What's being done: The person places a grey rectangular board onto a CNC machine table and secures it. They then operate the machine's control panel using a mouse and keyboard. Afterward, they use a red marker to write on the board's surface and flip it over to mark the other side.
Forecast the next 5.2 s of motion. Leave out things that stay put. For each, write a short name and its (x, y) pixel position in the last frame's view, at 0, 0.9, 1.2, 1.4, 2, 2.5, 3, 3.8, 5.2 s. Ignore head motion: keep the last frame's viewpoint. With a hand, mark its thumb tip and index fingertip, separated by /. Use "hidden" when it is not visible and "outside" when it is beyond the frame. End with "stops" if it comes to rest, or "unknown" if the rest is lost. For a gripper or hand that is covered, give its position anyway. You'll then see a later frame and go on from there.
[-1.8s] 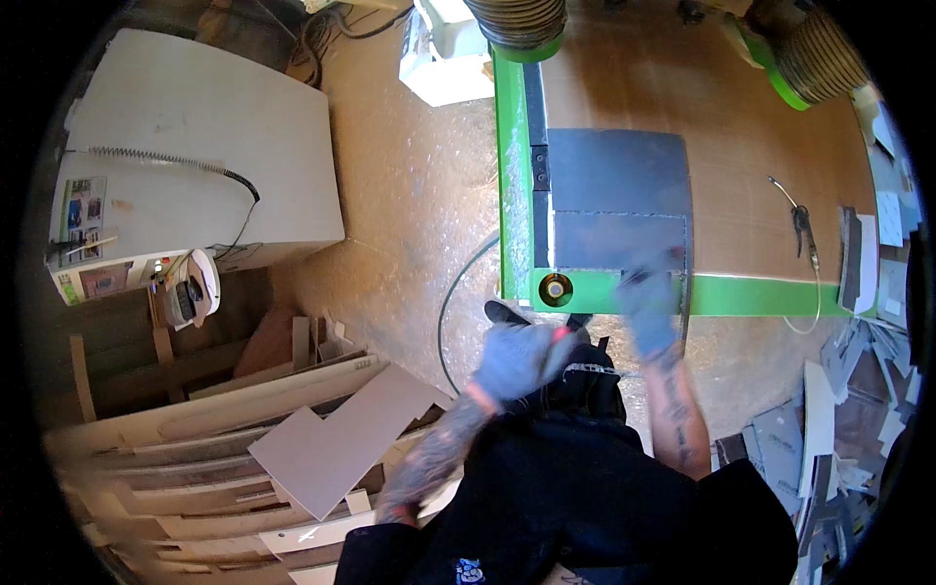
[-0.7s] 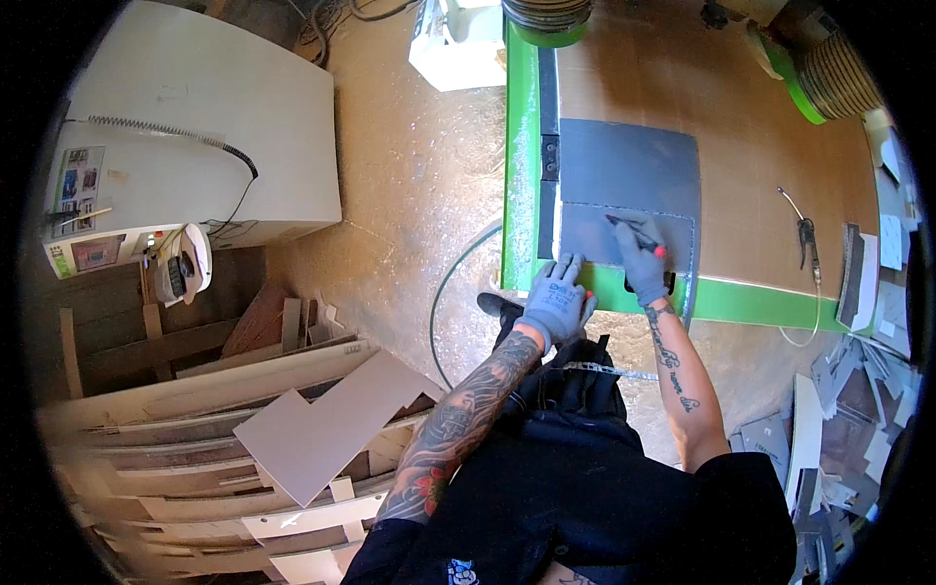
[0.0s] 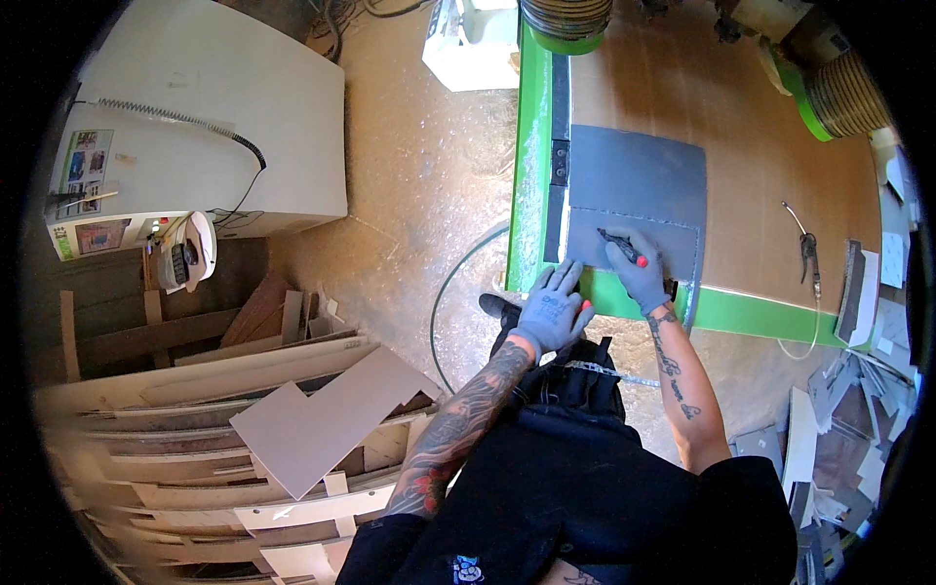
red marker with black barrel: (623, 246) (620, 254) (649, 248) (641, 249) (637, 248) (637, 254) (629, 250) (638, 255) (663, 256)
right hand: (612, 248)/(611, 237) (613, 252)/(612, 244) (636, 245)/(637, 235) (629, 248)/(629, 239) (625, 244)/(623, 235) (629, 254)/(628, 243) (621, 253)/(621, 242) (631, 255)/(630, 246) (656, 253)/(656, 245)

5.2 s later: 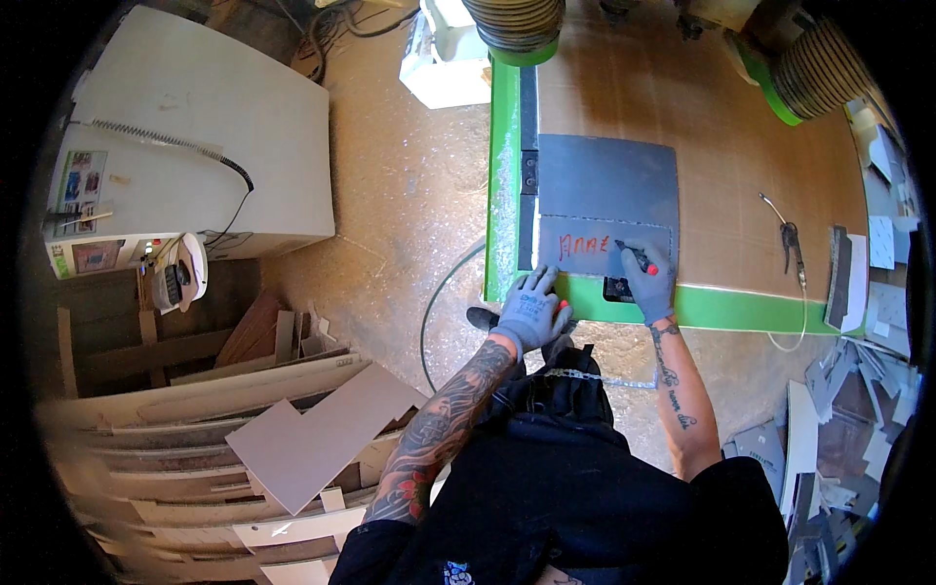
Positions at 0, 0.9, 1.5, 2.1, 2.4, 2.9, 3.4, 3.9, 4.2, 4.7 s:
red marker with black barrel: (636, 256) (655, 268) (604, 301) (644, 307) (690, 258) (676, 256) (667, 257) (665, 259) (637, 212) (582, 171)
small grey rectangular panel: (604, 247) (604, 247) (604, 247) (604, 247) (604, 247) (605, 250) (602, 250) (602, 255) (597, 252) (566, 272)
left hand: (567, 310)/(551, 308) (566, 311)/(552, 306) (564, 321)/(556, 306) (612, 326)/(604, 352) (546, 251)/(543, 245) (547, 245)/(544, 244) (548, 243)/(547, 244) (550, 251)/(548, 254) (547, 250)/(545, 254) (525, 272)/(526, 275)
right hand: (628, 253)/(628, 246) (644, 260)/(641, 256) (599, 287)/(593, 297) (626, 294)/(616, 312) (678, 251)/(688, 234) (663, 254)/(680, 233) (659, 256)/(675, 232) (662, 263)/(674, 235) (625, 220)/(635, 190) (576, 188)/(587, 157)

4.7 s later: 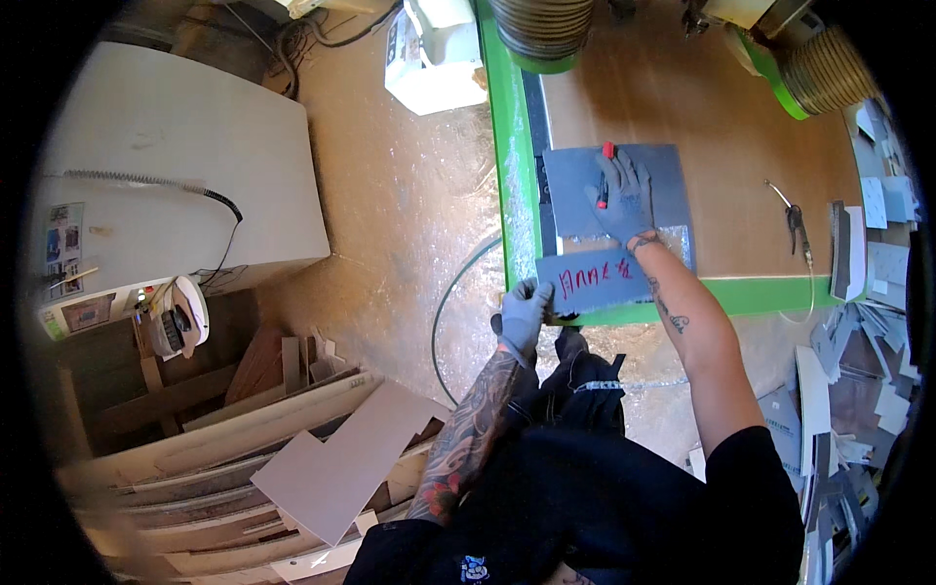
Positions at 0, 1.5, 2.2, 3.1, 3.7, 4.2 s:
red marker with black barrel: (604, 175) (706, 290) (856, 251) (822, 239) stops
large grey board with thin strip: (617, 190) (568, 185) (568, 185) (579, 179) (479, 198) (569, 180)
small grey rectangular panel: (595, 279) (680, 246) (838, 240) (848, 259) stops
air blow gun: (796, 222) (796, 222) (796, 222) (790, 236) (735, 274) (753, 261)
left hand: (552, 282)/(551, 284) (643, 328)/(635, 306) (652, 348)/(643, 333) (636, 348)/(624, 339) (586, 372)/(575, 364) (625, 354)/(611, 343)
right hand: (594, 191)/(604, 158) (663, 289)/(686, 263) (841, 253)/(846, 240) (776, 248)/(787, 238) (728, 290)/(732, 274) (733, 277)/(738, 272)

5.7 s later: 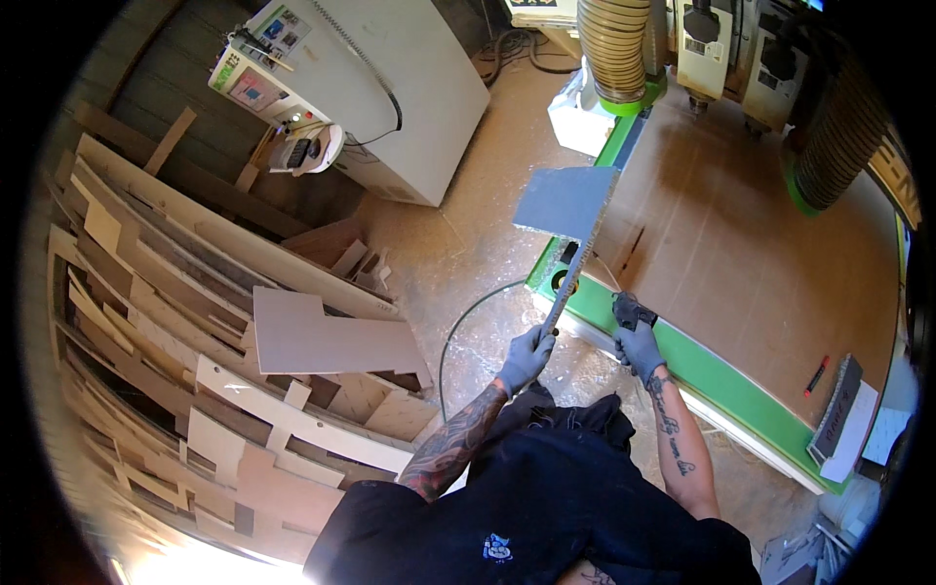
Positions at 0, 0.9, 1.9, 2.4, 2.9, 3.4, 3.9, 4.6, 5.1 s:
large grey board with thin strip: (566, 203) (539, 202) (549, 219) (573, 213) (567, 209) (621, 225) (654, 239) (556, 215) (442, 188)
air blow gun: (626, 312) (706, 357) (685, 323) (708, 371) (708, 326) (764, 309) (771, 321) stops
left hand: (554, 337)/(555, 334) (531, 343)/(531, 335) (536, 357)/(534, 348) (550, 353)/(549, 345) (548, 352)/(547, 343) (591, 367)/(589, 356) (627, 376)/(624, 362) (501, 350)/(500, 337) (406, 304)/(402, 291)
right hand: (616, 333)/(620, 336) (701, 374)/(703, 381) (691, 337)/(692, 346) (701, 390)/(701, 398) (701, 347)/(705, 356) (759, 322)/(762, 329) (659, 317)/(670, 306) (626, 265)/(634, 259) (464, 228)/(468, 220)

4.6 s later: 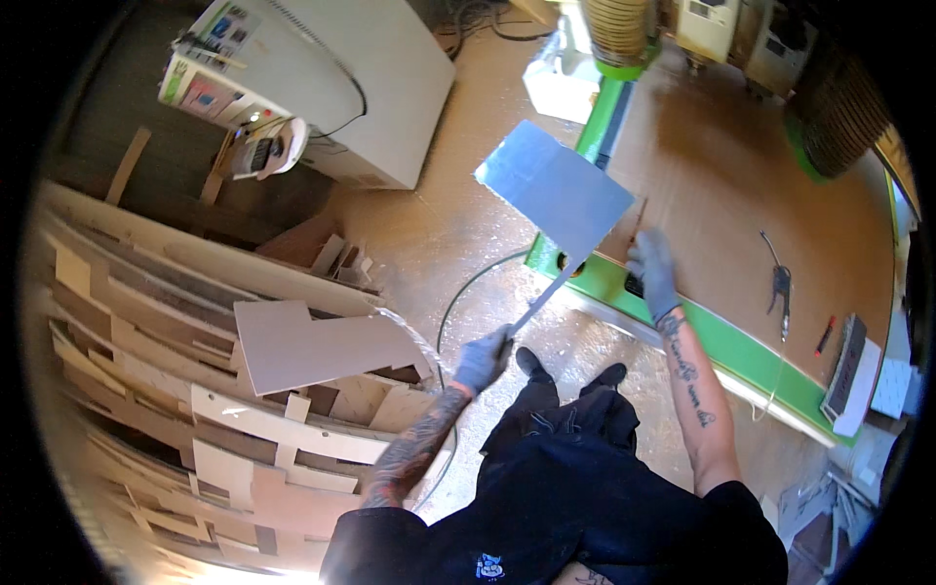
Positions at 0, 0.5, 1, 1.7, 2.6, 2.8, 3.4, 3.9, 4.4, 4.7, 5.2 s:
large grey board with thin strip: (556, 190) (393, 181) (362, 261) (556, 231) (648, 233) (647, 233) (646, 236) (646, 237) (642, 238) (647, 240) (645, 233)
left hand: (514, 343)/(511, 328) (402, 304)/(395, 290) (340, 296)/(355, 288) (503, 248)/(509, 247) (589, 226)/(588, 219) (588, 226)/(586, 219) (586, 228)/(586, 222) (587, 228)/(586, 223) (591, 233)/(584, 230) (592, 233)/(588, 231) (580, 224)/(577, 221)
right hand: (638, 239)/(642, 232) (461, 216)/(464, 206) (439, 244)/(412, 230) (620, 271)/(623, 254) (689, 288)/(695, 274) (687, 290)/(695, 275) (687, 291)/(696, 280) (686, 292)/(696, 283) (685, 294)/(697, 284) (684, 296)/(696, 289) (784, 310)/(790, 310)

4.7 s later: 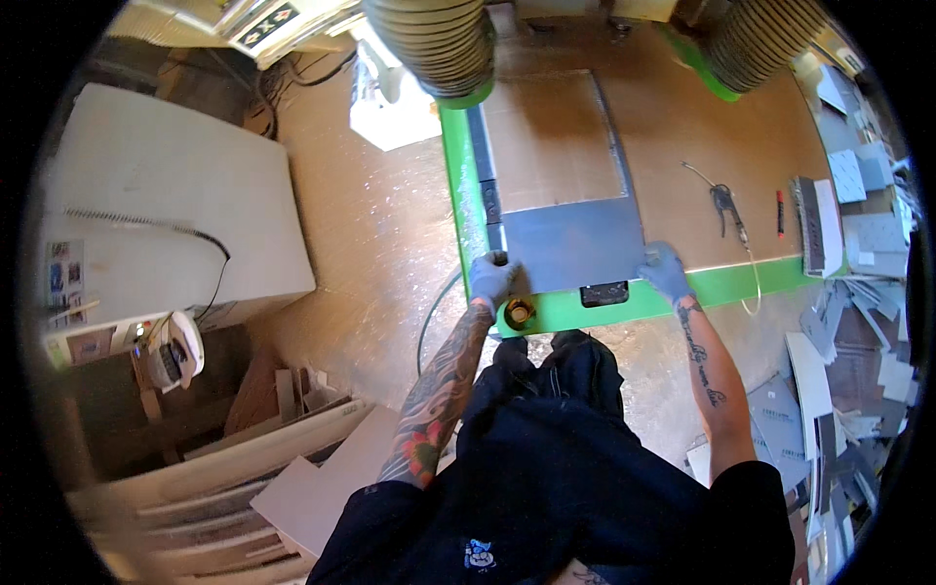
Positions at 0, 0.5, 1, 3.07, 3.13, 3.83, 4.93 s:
red marker with black barrel: (780, 214) (780, 214) (691, 232) (553, 252) (553, 251) (573, 256) (597, 253)
left hand: (515, 265)/(508, 263) (499, 266)/(493, 262) (600, 280)/(586, 251) (567, 316)/(552, 307) stops
right hand: (635, 269)/(642, 253) (732, 220)/(737, 216) (708, 242)/(705, 241) (546, 256)/(546, 250) (545, 256)/(545, 250) (561, 260)/(561, 255) (582, 255)/(582, 252)

